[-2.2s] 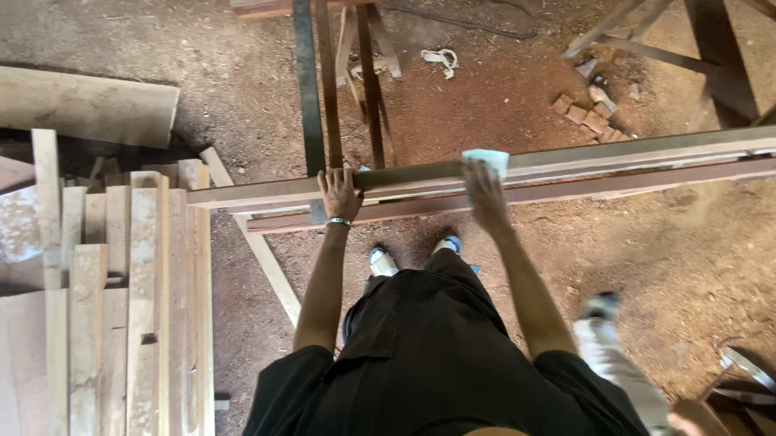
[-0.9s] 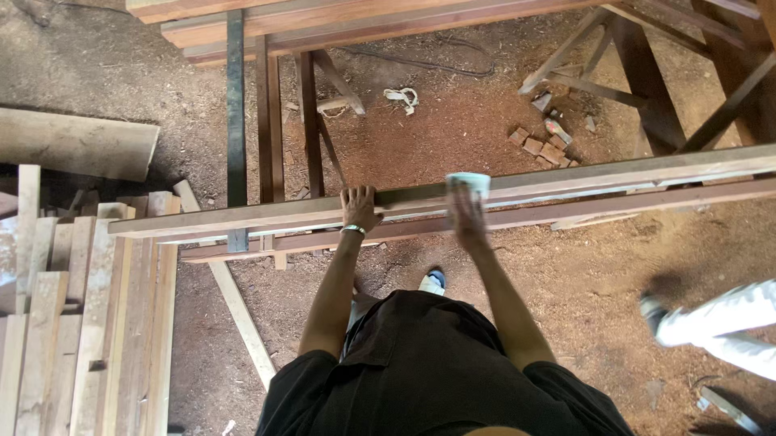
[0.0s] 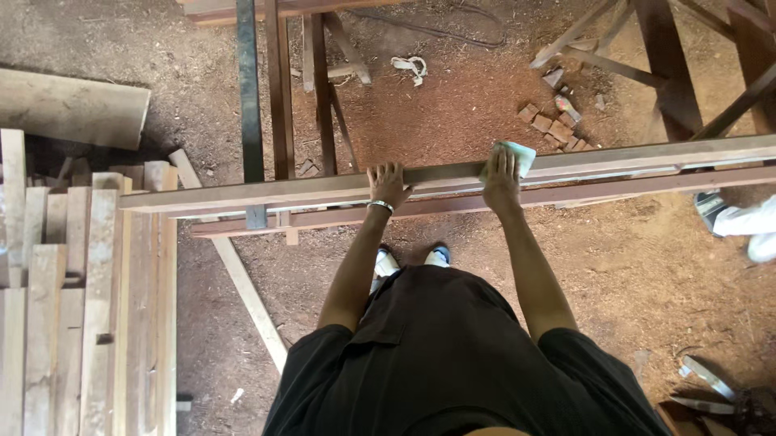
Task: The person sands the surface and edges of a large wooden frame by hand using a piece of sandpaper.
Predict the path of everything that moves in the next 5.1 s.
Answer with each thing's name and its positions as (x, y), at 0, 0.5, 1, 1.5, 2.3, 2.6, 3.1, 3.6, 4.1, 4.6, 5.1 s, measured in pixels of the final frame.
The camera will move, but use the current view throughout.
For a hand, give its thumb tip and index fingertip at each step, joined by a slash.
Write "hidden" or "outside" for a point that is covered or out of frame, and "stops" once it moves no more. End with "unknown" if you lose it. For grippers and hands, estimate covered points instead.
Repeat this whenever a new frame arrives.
pale green sandpaper: (515, 159) (538, 165) (524, 157) (528, 157) (565, 160) (539, 152) (572, 154) (573, 157) (571, 153) (553, 156) (583, 160)
left hand: (412, 190)/(400, 164) (413, 191)/(404, 167) (408, 188)/(394, 166) (412, 192)/(390, 164) (408, 191)/(387, 163) (406, 190)/(389, 169) (398, 192)/(376, 163) (413, 189)/(389, 150) (503, 185)/(495, 149) (495, 192)/(489, 156) (492, 199)/(491, 164)
right hand: (494, 174)/(495, 146) (515, 180)/(521, 152) (511, 179)/(505, 156) (512, 187)/(511, 160) (544, 178)/(539, 152) (508, 159)/(507, 145) (549, 166)/(552, 141) (550, 177)/(551, 153) (546, 174)/(555, 149) (521, 166)/(534, 143) (543, 161)/(566, 146)

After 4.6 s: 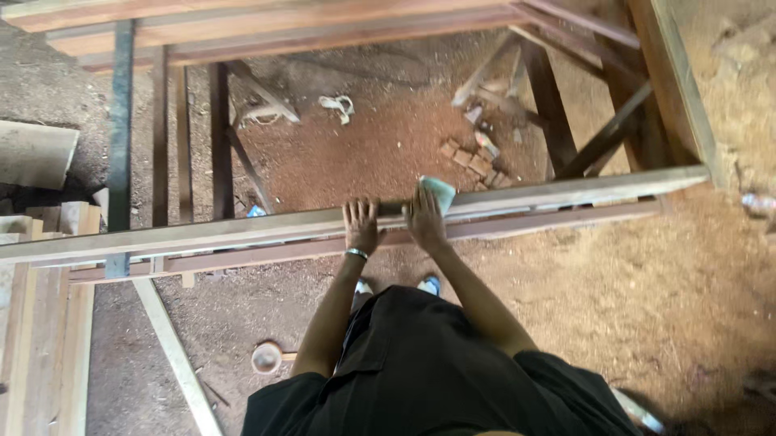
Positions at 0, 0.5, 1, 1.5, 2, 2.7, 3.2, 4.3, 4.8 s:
pale green sandpaper: (436, 194) (466, 197) (489, 193) (503, 189) (499, 178) (469, 181) (473, 188) (413, 189) (401, 189)
left hand: (386, 230)/(374, 195) (381, 237)/(375, 203) (384, 227)/(381, 198) (386, 218)/(382, 195) (402, 217)/(381, 191) (402, 212)/(375, 194) (372, 224)/(356, 194) (350, 223)/(335, 206) (350, 222)/(334, 204)
right hand: (406, 205)/(418, 182) (430, 198)/(451, 184) (452, 197)/(463, 185) (479, 201)/(478, 182) (472, 196)/(479, 173) (442, 197)/(446, 174) (439, 195)/(444, 181) (383, 203)/(394, 181) (367, 197)/(380, 179)

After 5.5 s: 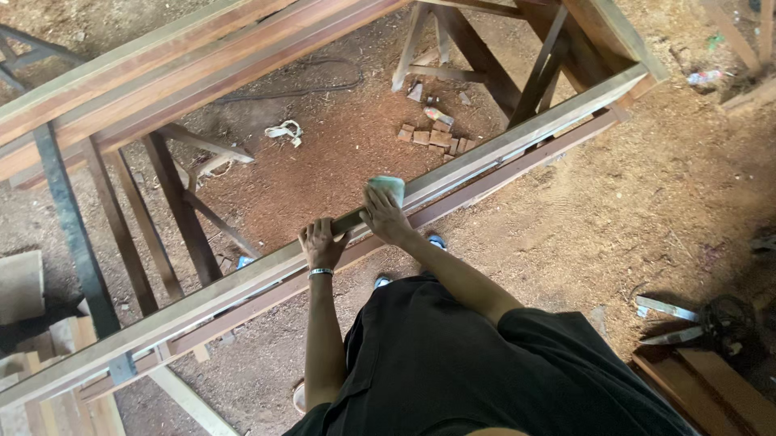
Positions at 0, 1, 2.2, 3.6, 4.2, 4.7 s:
pale green sandpaper: (387, 191) (416, 181) (394, 188) (390, 199) (391, 198) (396, 193)
right hand: (358, 211)/(361, 187) (382, 193)/(390, 171) (361, 206)/(369, 182) (360, 218)/(366, 195) (362, 220)/(367, 194) (369, 215)/(371, 194)

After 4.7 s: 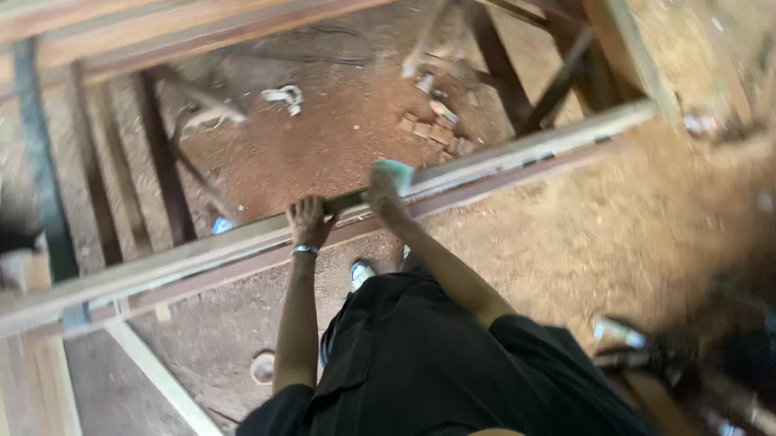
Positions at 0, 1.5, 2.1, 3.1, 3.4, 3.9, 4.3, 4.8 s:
pale green sandpaper: (393, 177) (398, 177) (428, 136) (462, 84) (463, 90) (485, 83) (492, 82) (504, 84)
left hand: (341, 215)/(324, 201) (346, 213)/(327, 196) (406, 174)/(384, 148) (396, 140)/(382, 110) (436, 140)/(422, 110) (451, 133)/(428, 104) (451, 134)/(429, 106) (458, 120)/(434, 110)
right hand: (362, 193)/(368, 173) (374, 197)/(374, 176) (414, 164)/(407, 145) (458, 110)/(444, 97) (454, 120)/(443, 104) (477, 114)/(466, 96) (480, 112)/(473, 92) (492, 114)/(483, 97)

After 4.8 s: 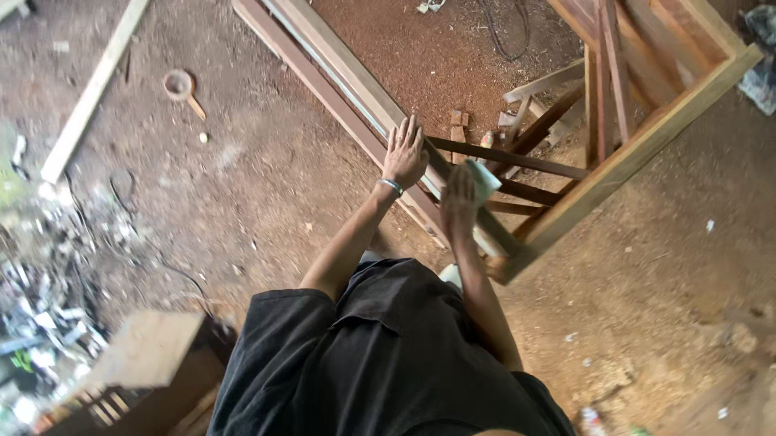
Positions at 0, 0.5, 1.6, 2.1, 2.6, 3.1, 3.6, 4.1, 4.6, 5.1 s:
pale green sandpaper: (480, 180) (472, 176) (475, 182) (486, 185) (520, 162) (549, 155) (610, 87) (628, 66) (638, 59) (660, 50)
left hand: (422, 153)/(420, 123) (431, 159)/(414, 135) (433, 164)/(416, 143) (458, 189)/(437, 179) (479, 197)/(460, 196) (491, 190)/(468, 186) (486, 192)/(467, 197) (495, 194)/(481, 199) (497, 200)/(482, 205) (498, 201)/(483, 204)
right hand: (446, 185)/(457, 166) (450, 195)/(449, 173) (452, 203)/(449, 180) (489, 212)/(472, 204) (516, 194)/(501, 175) (547, 189)/(533, 169) (593, 123)/(586, 97) (613, 104)/(602, 80) (625, 93)/(611, 73) (644, 90)/(633, 64)

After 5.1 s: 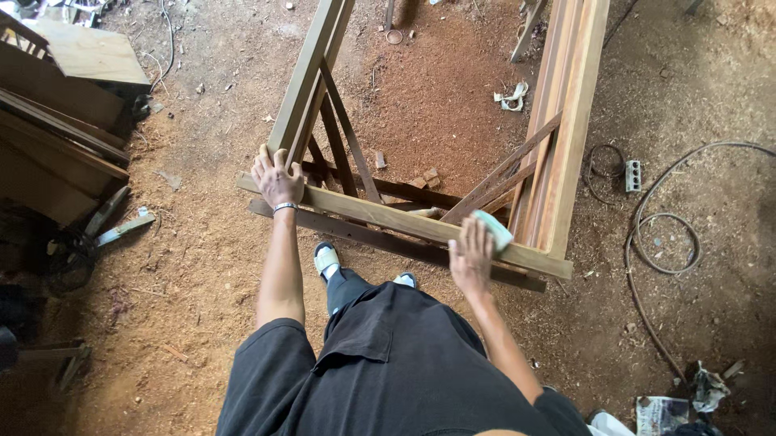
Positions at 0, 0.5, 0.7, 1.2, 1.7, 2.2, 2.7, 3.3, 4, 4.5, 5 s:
pale green sandpaper: (490, 231) (438, 226) (454, 230) (444, 241) (409, 255) (361, 233) (349, 236) (345, 239) (386, 262) (446, 269) (466, 271)
left hand: (293, 164)/(282, 150) (294, 164)/(282, 152) (296, 170)/(284, 161) (439, 253)/(433, 231) (437, 279)/(408, 249) (375, 254)/(373, 233) (374, 244)/(361, 228) (372, 251)/(361, 231) (414, 269)/(401, 250) (474, 282)/(464, 262) (488, 288)/(483, 267)
right hand: (452, 241)/(467, 217) (406, 243)/(415, 217) (420, 247)/(431, 221) (423, 282)/(420, 253) (455, 286)/(456, 255) (464, 274)/(466, 247) (469, 272)/(468, 253) (472, 253)/(480, 257) (514, 257)/(525, 238) (503, 250)/(538, 220) (507, 252)/(540, 223)

